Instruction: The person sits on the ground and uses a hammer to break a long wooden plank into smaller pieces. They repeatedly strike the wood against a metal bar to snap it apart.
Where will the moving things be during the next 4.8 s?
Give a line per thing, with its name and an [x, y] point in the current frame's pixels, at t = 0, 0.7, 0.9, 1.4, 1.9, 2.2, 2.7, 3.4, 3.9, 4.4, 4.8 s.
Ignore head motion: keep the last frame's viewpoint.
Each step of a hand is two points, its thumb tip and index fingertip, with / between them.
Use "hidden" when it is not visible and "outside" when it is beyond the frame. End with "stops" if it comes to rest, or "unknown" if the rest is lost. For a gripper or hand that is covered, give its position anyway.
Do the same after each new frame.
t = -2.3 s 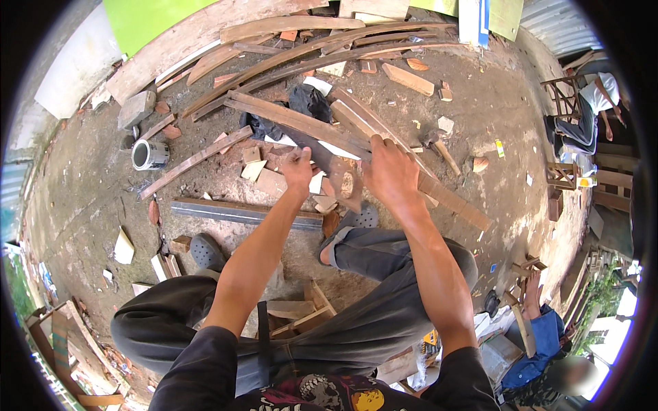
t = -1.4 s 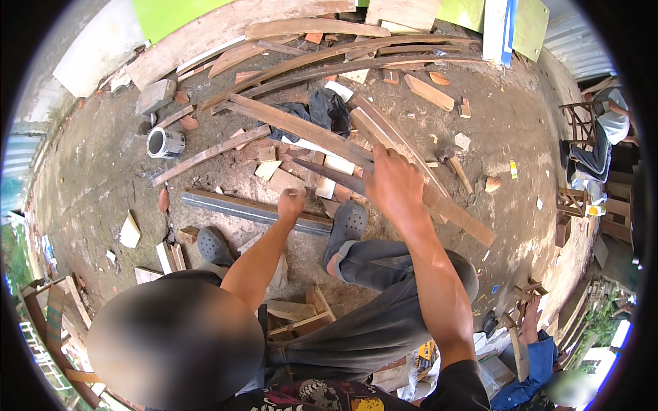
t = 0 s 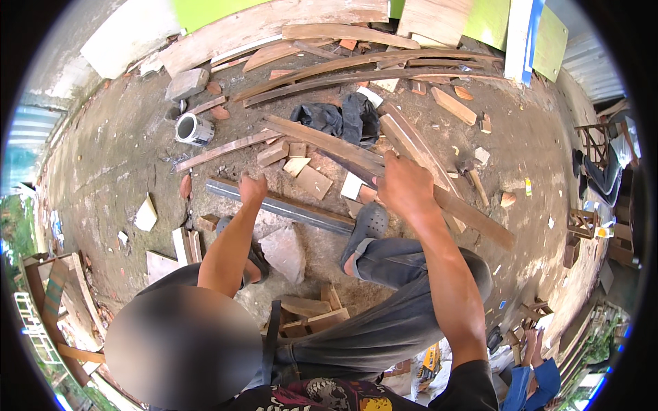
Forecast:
brown wooden batten: [391, 170] [382, 185] [382, 188] [378, 172] [306, 150] [318, 142] [324, 153] [332, 199] [282, 174] [240, 158] [245, 174]
hand saw: [355, 170] [346, 164] [359, 171] [364, 180] hidden hidden hidden [373, 185] stops
pale pinkish wooden batten: [226, 148] [226, 148] [235, 145] [245, 156] [241, 169] [254, 145] [268, 146] [244, 186] [227, 188] [182, 223] [153, 264]
left hand: [264, 173]/[245, 174] [250, 170]/[234, 160] [251, 156]/[241, 140] [259, 159]/[257, 149] [279, 180]/[285, 160] [287, 163]/[287, 139] [218, 114]/[276, 92] [155, 96]/[173, 67] [162, 109]/[182, 97] [126, 166]/[139, 135] [128, 206]/[149, 161]
right hand: [379, 181]/[392, 167] [376, 196]/[387, 181] [382, 202]/[390, 186] [382, 189]/[391, 173] [352, 195]/[371, 173] [366, 208]/[387, 180] [357, 241]/[384, 216] [337, 264]/[345, 236] [311, 237]/[326, 214] [269, 229]/[284, 208] [262, 240]/[274, 221]

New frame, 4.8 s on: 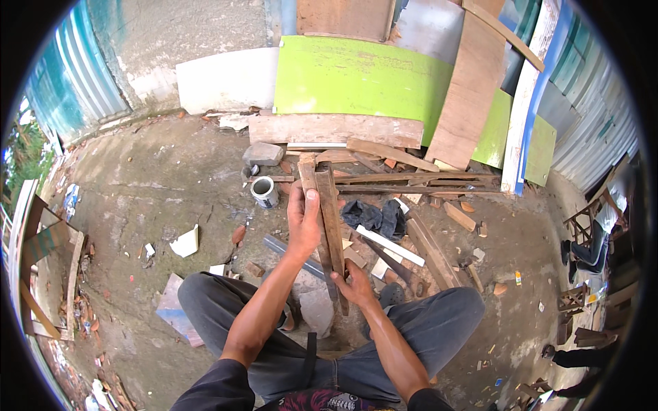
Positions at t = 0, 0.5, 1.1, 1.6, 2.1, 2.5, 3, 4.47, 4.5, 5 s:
brown wooden batten: [333, 226] [351, 232] [356, 239] [386, 250] [389, 242] [375, 248] [379, 243] [372, 228] [370, 226] [341, 238]
pale pinkish wooden batten: [318, 226] [337, 224] [345, 231] [380, 246] [384, 244] [370, 251] [371, 250] [369, 238] [366, 236] [339, 243]
left hand: [312, 191]/[321, 178] [342, 206]/[353, 196] [371, 212]/[361, 200] [395, 206]/[392, 212] [376, 175]/[387, 195] [350, 173]/[362, 189] [376, 189]/[373, 183] [306, 191]/[347, 190] [300, 193]/[340, 191] [294, 247]/[295, 257]
right hand: [332, 273]/[340, 265] [337, 274]/[344, 261] [338, 278]/[346, 270] [362, 287]/[371, 285] [373, 296]/[386, 296] [372, 293]/[384, 297] [377, 291]/[383, 294] [399, 282]/[421, 262] [397, 281]/[419, 259] [362, 273]/[374, 258]

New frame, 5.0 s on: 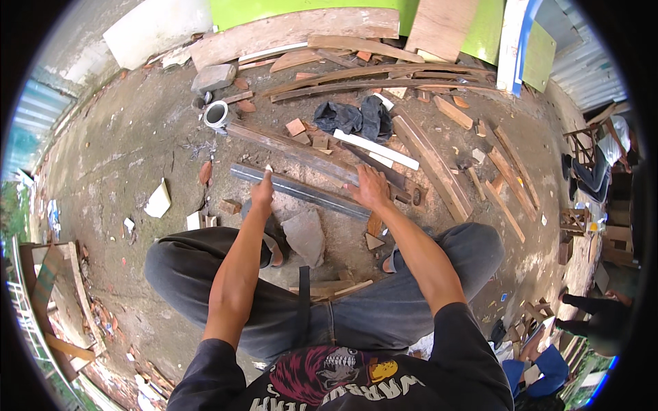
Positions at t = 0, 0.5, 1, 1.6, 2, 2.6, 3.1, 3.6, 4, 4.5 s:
brown wooden batten: [308, 150] [313, 170] stops
pale pinkish wooden batten: [305, 158] [309, 178] stops
light tan wooden slat: [506, 211] [506, 211] [506, 211] [501, 206] [486, 166] [309, 169] [328, 167] [336, 164] stops
orange-brown wooden plank: [513, 182] [513, 182] [513, 182] [513, 182] [513, 182] [513, 182] [513, 182] [513, 182] [513, 182] [511, 167]
left hand: [260, 172]/[265, 181] [310, 196]/[297, 192] [420, 180]/[417, 161] [432, 185]/[433, 160] [459, 182]/[443, 147] [289, 160]/[280, 157] [305, 166]/[291, 168] [424, 158]/[417, 144] [442, 161]/[430, 144] [438, 161]/[429, 142]
right hand: [342, 186]/[354, 166] [358, 198]/[367, 184] [452, 198]/[459, 193] [485, 195]/[487, 188] [463, 146]/[467, 139] [359, 202]/[360, 163] [371, 196]/[377, 178] [449, 179]/[456, 172] [487, 169]/[495, 159] [495, 159]/[501, 142]

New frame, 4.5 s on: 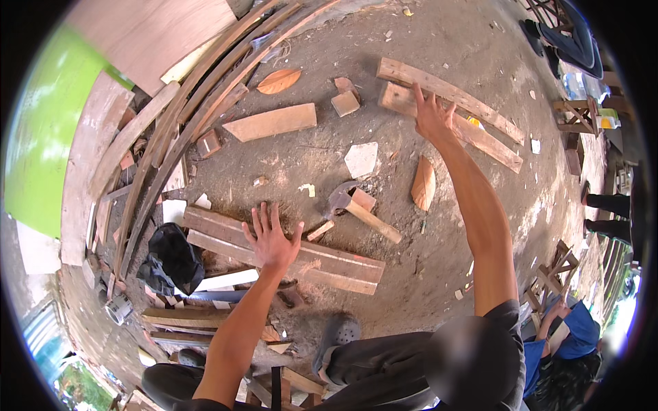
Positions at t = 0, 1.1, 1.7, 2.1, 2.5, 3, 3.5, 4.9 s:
long brown plank with nail: [454, 95] [449, 120] [449, 115] [444, 106] [441, 136] [417, 217] outside outside
orange-brown wooden plank: [454, 123] [443, 139] [443, 135] [440, 125] [439, 156] [395, 298] outside outside
left hand: [299, 225]/[272, 204] [302, 224]/[275, 202] [302, 225]/[275, 204] [304, 225]/[276, 204] [304, 224]/[274, 202] [263, 283]/[252, 253] [172, 389]/[149, 371] outside/[191, 390]
right hand: [420, 123]/[417, 85] [407, 141]/[408, 93] [400, 129]/[396, 90] [399, 126]/[397, 85] [398, 166]/[381, 123] [382, 281]/[476, 246] unknown

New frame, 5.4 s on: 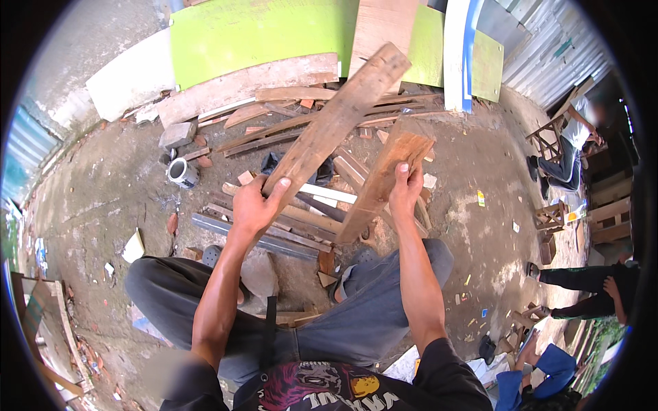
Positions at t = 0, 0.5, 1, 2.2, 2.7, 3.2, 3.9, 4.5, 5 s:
long brown plank with nail: [324, 134] [282, 102] [248, 134] [353, 111] [309, 104] [274, 115] [270, 126] [241, 168] [237, 189]
orange-brown wooden plank: [382, 185] [411, 192] [385, 204] [394, 207] [350, 199] [329, 196] [359, 193] [384, 207] [360, 213]
left hand: [287, 183]/[272, 183] [246, 166]/[275, 185] [257, 177]/[278, 210] [312, 159]/[305, 167] [278, 154]/[282, 169] [251, 159]/[256, 176] [250, 160]/[257, 177] [239, 167]/[248, 179] [233, 176]/[240, 182]
right hand: [406, 163]/[404, 156] [415, 168]/[430, 161] [373, 186]/[396, 173] [390, 195]/[411, 188] [343, 193]/[360, 177] [333, 206]/[342, 189] [355, 201]/[365, 189] [382, 201]/[393, 195] [325, 184]/[334, 174]

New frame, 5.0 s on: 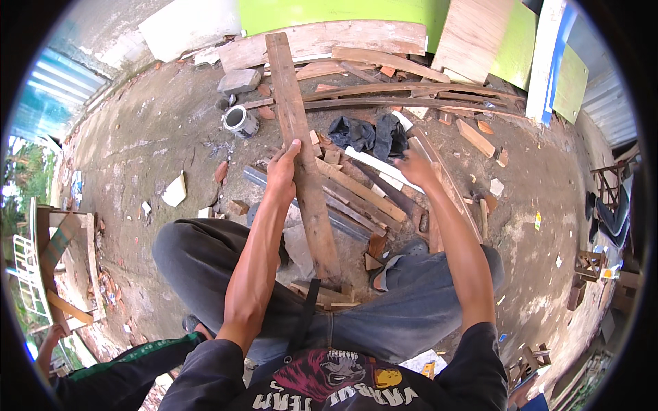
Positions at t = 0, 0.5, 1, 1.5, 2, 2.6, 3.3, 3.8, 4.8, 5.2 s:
long brown plank with nail: [298, 154] [292, 169] [287, 155] [293, 171] [309, 167] [261, 187] [251, 205] [269, 192] [291, 157] [327, 142]
left hand: [296, 140]/[303, 146] [279, 152]/[291, 154] [280, 158]/[272, 144] [287, 194]/[276, 158] [291, 200]/[279, 160] [259, 180]/[280, 175] [223, 178]/[238, 174] [248, 171]/[257, 173] [317, 164]/[307, 161] [365, 179]/[358, 177]
right hand: [395, 165]/[406, 155] [324, 212]/[325, 203] [330, 201]/[326, 203] [341, 209]/[332, 193] [345, 211]/[331, 198] [306, 230]/[308, 214] [321, 250]/[330, 230] [336, 244]/[368, 213] [379, 231]/[409, 207] [378, 223]/[406, 196]

